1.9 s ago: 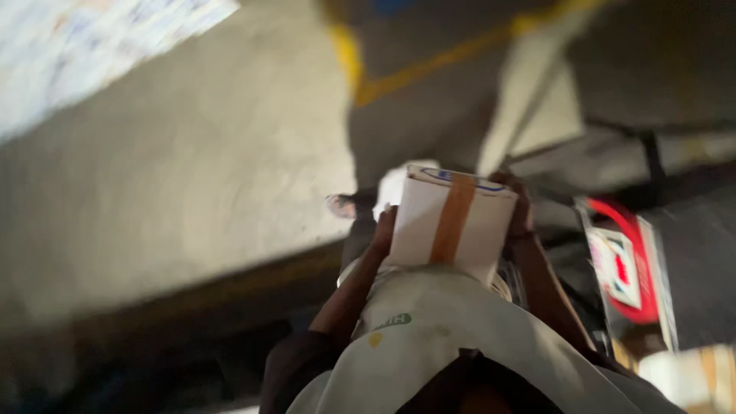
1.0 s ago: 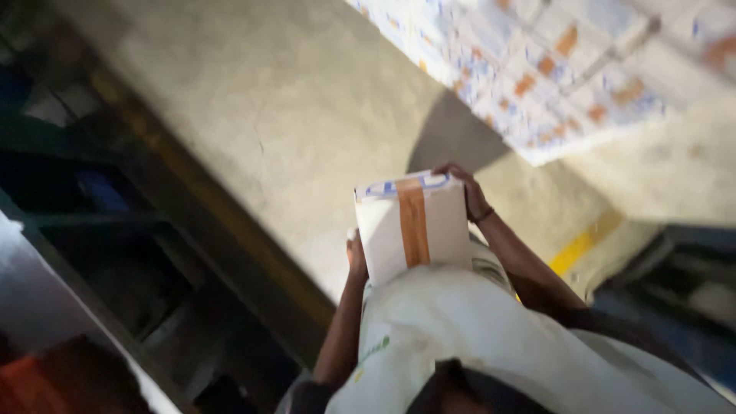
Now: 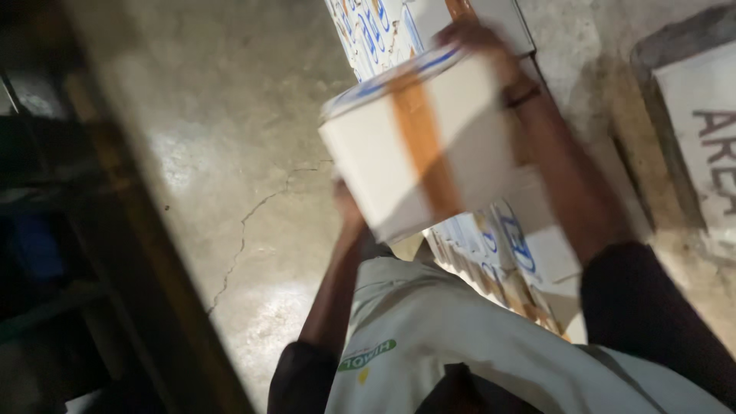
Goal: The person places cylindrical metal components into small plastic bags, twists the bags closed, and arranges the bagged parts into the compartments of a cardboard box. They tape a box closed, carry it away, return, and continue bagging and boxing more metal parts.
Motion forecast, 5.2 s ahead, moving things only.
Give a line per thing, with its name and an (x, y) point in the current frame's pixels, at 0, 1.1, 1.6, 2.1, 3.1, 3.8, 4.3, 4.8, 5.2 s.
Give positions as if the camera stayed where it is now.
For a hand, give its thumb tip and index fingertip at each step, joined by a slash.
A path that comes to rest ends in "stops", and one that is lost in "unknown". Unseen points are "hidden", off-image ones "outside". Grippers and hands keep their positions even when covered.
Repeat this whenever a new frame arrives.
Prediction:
left hand: (370, 166)/(376, 162) outside outside outside outside outside outside outside outside

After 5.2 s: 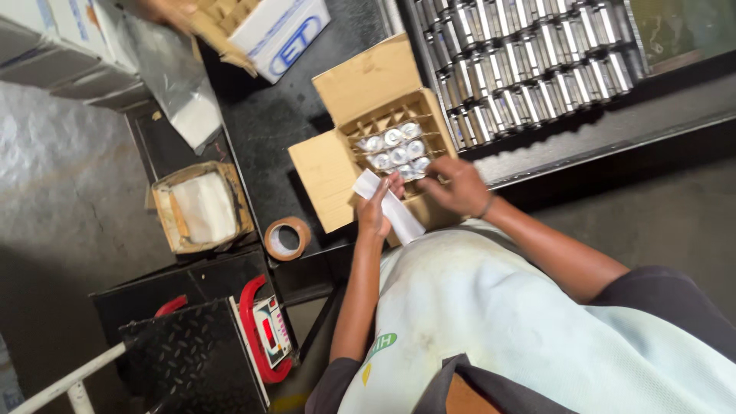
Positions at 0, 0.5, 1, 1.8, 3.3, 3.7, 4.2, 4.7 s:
folded thin plastic bag: (388, 207) (392, 198) (373, 178) (380, 198) (395, 167) (403, 180) (383, 175) (392, 186)
small clear plastic bag: hidden (435, 180) (397, 163) (410, 177) hidden hidden hidden hidden
steel cylinder: hidden hidden hidden hidden (464, 122) (414, 176) (384, 177) (392, 186)
left hand: (384, 176)/(387, 166) (401, 169)/(402, 166) (388, 173)/(383, 175) (376, 170)/(384, 173) (394, 177)/(389, 190) (407, 175)/(415, 175) (381, 190)/(366, 166) (380, 191)/(373, 174)
right hand: (425, 184)/(431, 175) (437, 161)/(440, 165) (449, 121)/(468, 100) (429, 190)/(419, 177) (463, 137)/(470, 139) (422, 178)/(414, 168) (397, 179)/(386, 164) (401, 168)/(411, 150)

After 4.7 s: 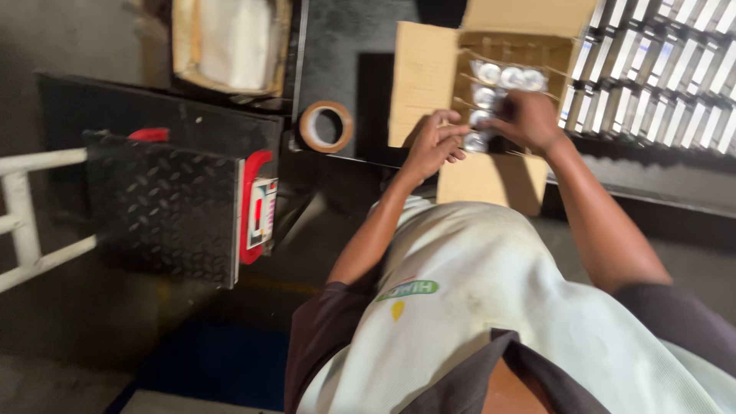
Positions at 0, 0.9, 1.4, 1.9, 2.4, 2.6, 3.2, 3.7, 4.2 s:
white bundle of plastic bags: hidden (239, 35) (239, 35) (239, 35) (232, 31) (233, 32) (227, 28) outside (498, 144)
left hand: (453, 137)/(453, 115) (231, 38)/(224, 28) (212, 24)/(215, 45) (207, 16)/(205, 12) (237, 27)/(230, 33) (228, 35)/(232, 40) (229, 35)/(229, 37) (284, 33)/(278, 24) (480, 164)/(474, 125)
right hand: (483, 124)/(504, 111) (505, 145)/(518, 138) (503, 144)/(516, 135) (502, 145)/(516, 134) (501, 146)/(516, 134) (500, 145)/(515, 134) (501, 143)/(515, 132) (491, 131)/(502, 122) (519, 147)/(517, 138)

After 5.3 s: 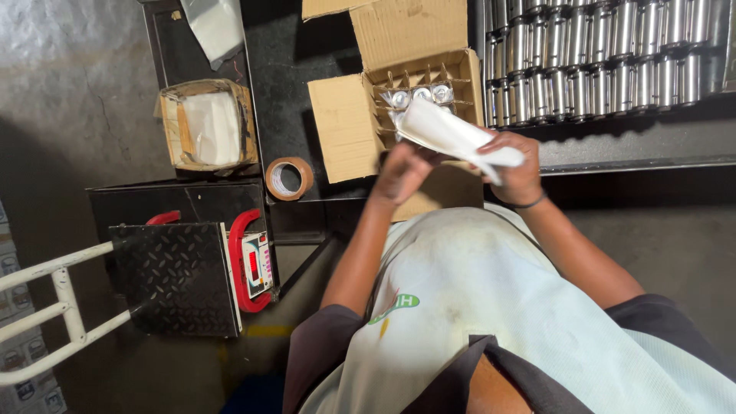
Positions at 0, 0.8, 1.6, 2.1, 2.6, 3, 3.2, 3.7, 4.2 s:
white bundle of plastic bags: (454, 138) (431, 154) (409, 155) (380, 129) (411, 142) (402, 161) (409, 153) (391, 150) (454, 164)
small clear plastic bag: hidden hidden hidden hidden hidden (457, 124) (456, 152) (422, 148) (417, 134)
steel cylinder: hidden hidden hidden hidden hidden hidden hidden (501, 111) (440, 138)
left hand: (408, 149)/(422, 119) (458, 136)/(463, 130) (381, 100)/(380, 94) (377, 109)/(373, 101) (413, 129)/(421, 115) (401, 141)/(418, 136) (430, 139)/(418, 129) (410, 148)/(399, 152) (450, 164)/(451, 146)
right hand: (477, 164)/(475, 158) (467, 166)/(473, 162) (418, 166)/(417, 173) (415, 156)/(420, 152) (421, 174)/(426, 157) (474, 116)/(471, 128) (467, 148)/(471, 148) (498, 121)/(525, 109) (466, 162)/(459, 143)

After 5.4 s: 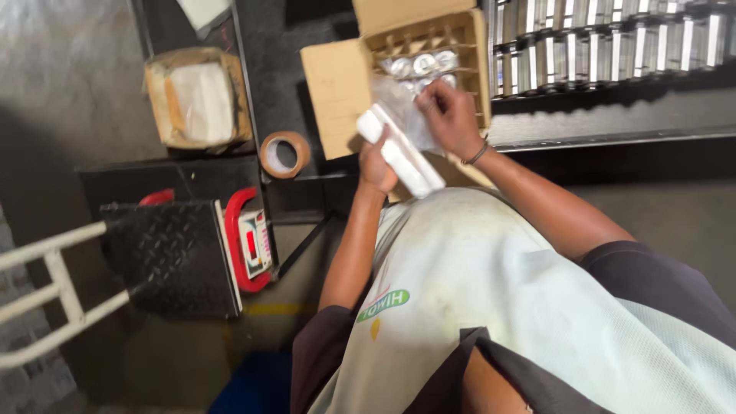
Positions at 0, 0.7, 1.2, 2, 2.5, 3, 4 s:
white bundle of plastic bags: (399, 151) (397, 123) (413, 131) (371, 170) (420, 114) (402, 117) (378, 171)
small clear plastic bag: (403, 106) (432, 108) (437, 117) (392, 113) hidden hidden hidden
steel cylinder: hidden (538, 63) (448, 112) (392, 113) hidden hidden hidden
small clear plastic bag: hidden hidden hidden hidden (441, 114) (418, 99) (382, 87)
steel cylinder: hidden hidden hidden hidden hidden (553, 16) (381, 85)
left hand: (383, 123)/(392, 117) (418, 122)/(404, 122) (429, 122)/(432, 118) (367, 137)/(374, 130) (431, 111)/(425, 106) (420, 110)/(408, 111) (378, 146)/(385, 140)
right hand: (412, 110)/(418, 111) (532, 74)/(558, 70) (453, 110)/(454, 92) (385, 119)/(379, 100) (442, 123)/(444, 94) (534, 20)/(553, 38) (385, 87)/(373, 72)

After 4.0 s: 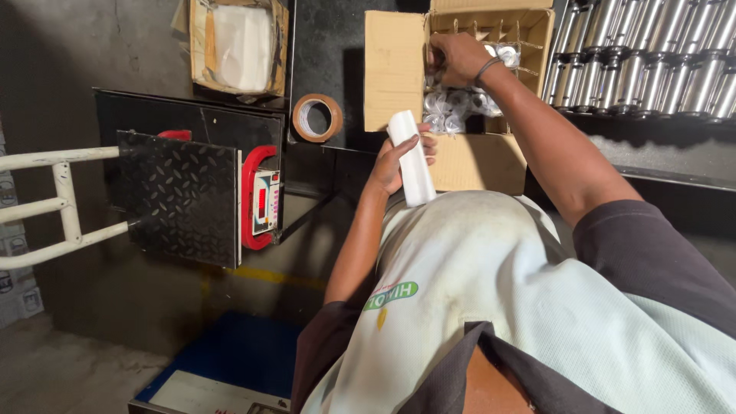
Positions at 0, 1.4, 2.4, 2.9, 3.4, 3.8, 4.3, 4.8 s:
white bundle of plastic bags: (411, 158) (438, 101) (402, 139) (467, 100) (449, 111) (449, 111) (455, 105) (484, 139)
small clear plastic bag: hidden (458, 94) (443, 51) stops
steel cylinder: hidden (509, 107) (443, 51) stops
small clear plastic bag: hidden hidden hidden hidden (484, 108) (477, 101) (487, 95) (447, 114)
steel cylinder: hidden hidden hidden hidden hidden hidden (529, 127) (477, 120)
left hand: (417, 132)/(424, 128) (462, 103)/(453, 108) (415, 113)/(418, 103) (476, 108)/(470, 99) (466, 112)/(451, 109) (469, 109)/(457, 104) (477, 109)/(470, 99) (494, 139)/(490, 136)
right hand: (437, 74)/(429, 56) (530, 108)/(523, 115) (439, 46)/(436, 34) (480, 127)/(486, 98) (574, 130)/(590, 129) (574, 117)/(616, 97) (551, 127)/(534, 127) (495, 142)/(488, 125)

